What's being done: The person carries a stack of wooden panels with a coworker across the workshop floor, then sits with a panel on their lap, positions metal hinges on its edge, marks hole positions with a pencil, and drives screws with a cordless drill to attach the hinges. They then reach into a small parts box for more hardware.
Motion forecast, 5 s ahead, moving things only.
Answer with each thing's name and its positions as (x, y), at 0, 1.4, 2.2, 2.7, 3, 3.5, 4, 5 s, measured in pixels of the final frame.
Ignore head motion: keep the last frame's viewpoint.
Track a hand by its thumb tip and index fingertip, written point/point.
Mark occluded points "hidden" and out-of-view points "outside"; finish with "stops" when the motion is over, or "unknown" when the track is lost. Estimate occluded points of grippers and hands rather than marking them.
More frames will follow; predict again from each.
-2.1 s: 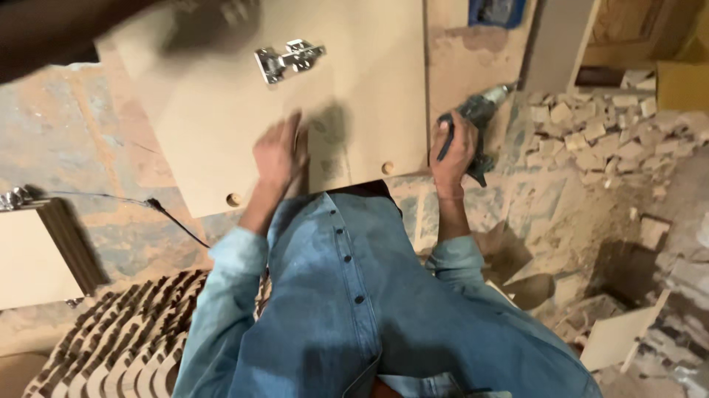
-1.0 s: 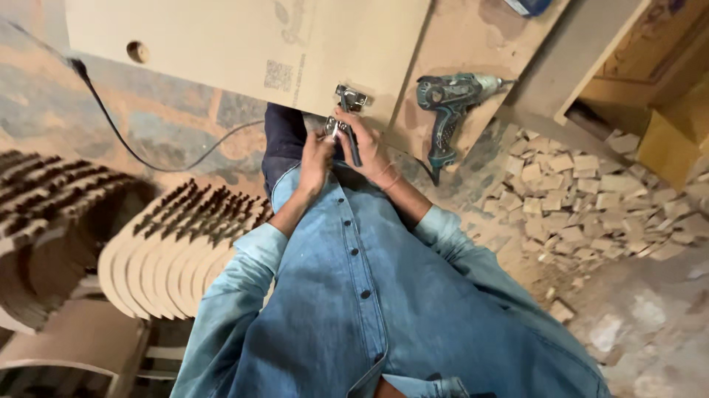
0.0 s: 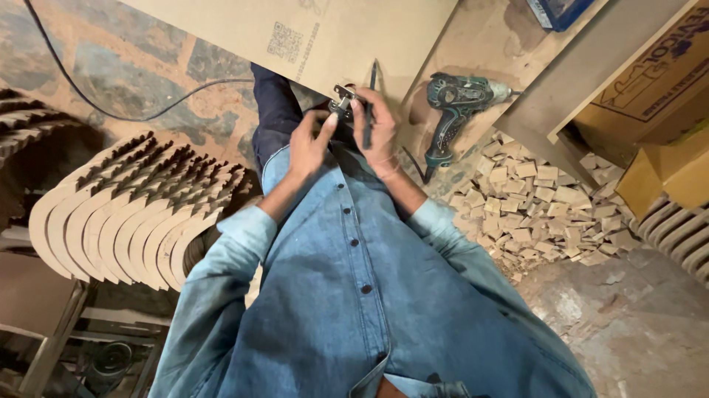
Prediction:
dark blue pencil-like marking tool: (369, 111) (368, 103) (437, 45) (484, 43) (492, 25) stops
left hand: (339, 123)/(325, 116) (346, 117)/(336, 119) (342, 118)/(329, 128) (344, 104)/(330, 114) (346, 101)/(332, 112) (313, 90)/(315, 84) (326, 50)/(348, 58) (328, 33)/(363, 51)
right hand: (354, 102)/(358, 89) (361, 122)/(358, 106) (433, 52)/(439, 10) (481, 34)/(487, 0) (432, 66)/(435, 32) (367, 110)/(361, 83) (362, 102)/(364, 82) (353, 66)/(350, 57)

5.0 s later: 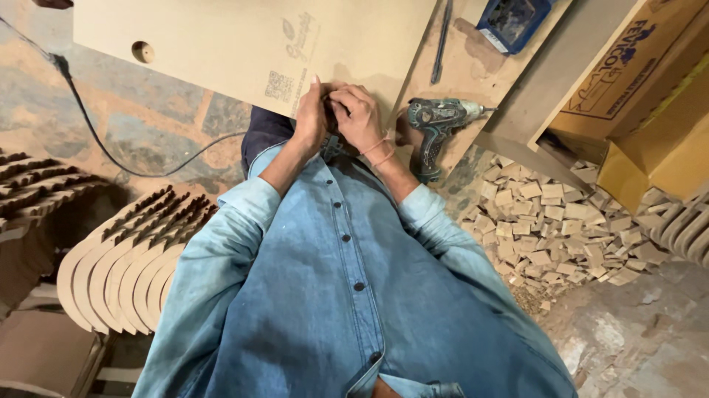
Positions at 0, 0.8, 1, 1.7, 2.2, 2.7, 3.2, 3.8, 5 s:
left hand: (312, 78)/(345, 90) (321, 68)/(334, 69) (351, 39)/(354, 25) (332, 141)/(323, 143) (333, 145)/(326, 154) (337, 151)/(333, 150) (338, 151)/(335, 150) (338, 151)/(334, 150) (334, 148)/(325, 147)
right hand: (335, 102)/(331, 95) (348, 111)/(347, 101) (348, 114)/(347, 107) (346, 111)/(346, 108) (509, 100)/(507, 101) (509, 118)/(505, 121) (512, 123)/(507, 125) (507, 117)/(503, 121) (503, 116)/(498, 117)

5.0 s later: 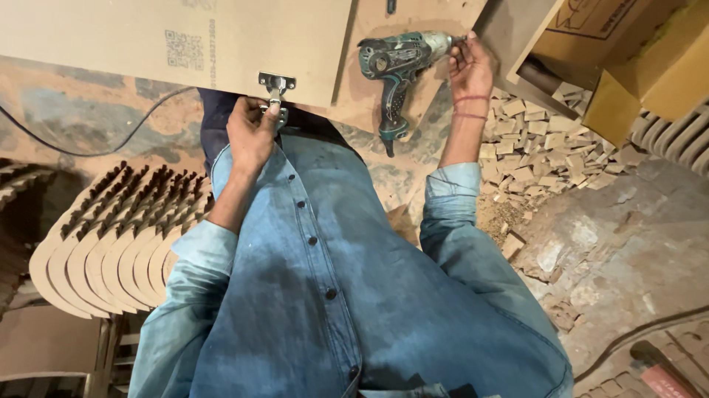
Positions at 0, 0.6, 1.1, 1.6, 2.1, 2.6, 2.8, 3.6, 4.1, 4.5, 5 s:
teal and black power drill: (399, 62) (400, 59) (432, 115) (348, 152) (396, 140) (367, 144) (347, 142) (341, 129) (339, 127) (337, 130) (338, 139)
metal cabinet hinge: (275, 95) (282, 91) (285, 87) (286, 86) (284, 89) (283, 89) (284, 92) (280, 113) stops
left hand: (276, 106)/(265, 107) (281, 102)/(274, 100) (285, 99)/(278, 98) (285, 100)/(280, 97) (284, 101)/(277, 101) (284, 102)/(277, 103) (285, 103)/(278, 103) (264, 66)/(258, 62) outside (286, 51)/(294, 55) (281, 42)/(287, 51)
right hand: (475, 34)/(468, 36) (385, 87)/(423, 63) (411, 127)/(426, 111) (365, 170)/(364, 161) (387, 156)/(393, 153) (365, 164)/(368, 156) (352, 161)/(355, 155) (353, 160)/(360, 121) (349, 163)/(358, 122) (344, 161)/(356, 118) (345, 150)/(350, 134)

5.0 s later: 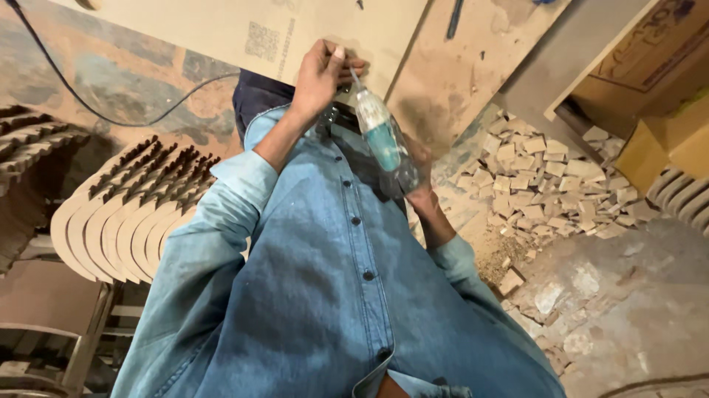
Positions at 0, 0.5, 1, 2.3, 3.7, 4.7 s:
teal and black power drill: (383, 144) (372, 133) (368, 135) (384, 163) (393, 146) (378, 131)
small black screw: hidden (344, 55) (346, 57) (352, 90) hidden hidden
right hand: (382, 156)/(388, 142) (373, 155)/(381, 129) (370, 152)/(381, 124) (382, 185)/(394, 154) (383, 178)/(392, 151) (378, 153)/(381, 126)

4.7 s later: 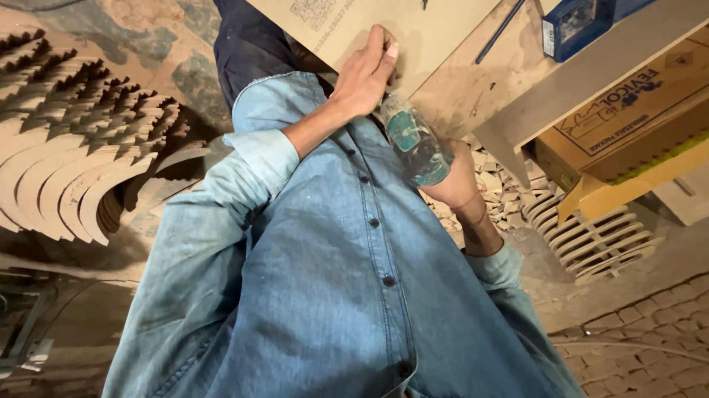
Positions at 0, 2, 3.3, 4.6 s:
teal and black power drill: (411, 139) (395, 186) (372, 197) (378, 146)
left hand: (394, 46)/(388, 49) (386, 27)/(389, 27) (350, 113)/(349, 125) (380, 102)/(381, 111)
right hand: (407, 160)/(413, 134) (383, 205)/(392, 188) (369, 208)/(378, 188) (366, 158)/(385, 144)

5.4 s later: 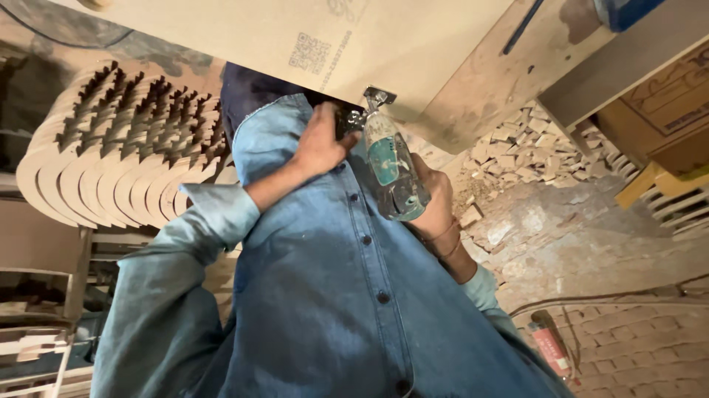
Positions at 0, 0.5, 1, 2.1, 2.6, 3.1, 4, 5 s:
teal and black power drill: (389, 166) (386, 166) (378, 161) (415, 155) (464, 105) (479, 121) (466, 121) (466, 121)
metal cabinet hinge: (370, 106) (370, 104) (365, 97) (367, 101) (374, 126) stops
left hand: (357, 133)/(343, 110) (362, 125)/(362, 112) (358, 120)/(358, 108) (367, 112)/(363, 99) (229, 18)/(216, 9) outside outside outside
right hand: (381, 184)/(398, 165) (384, 184)/(400, 171) (380, 177)/(395, 159) (410, 179)/(425, 159) (445, 131)/(481, 113) (442, 108)/(469, 88) (518, 56)/(523, 52) (360, 30)/(373, 8)

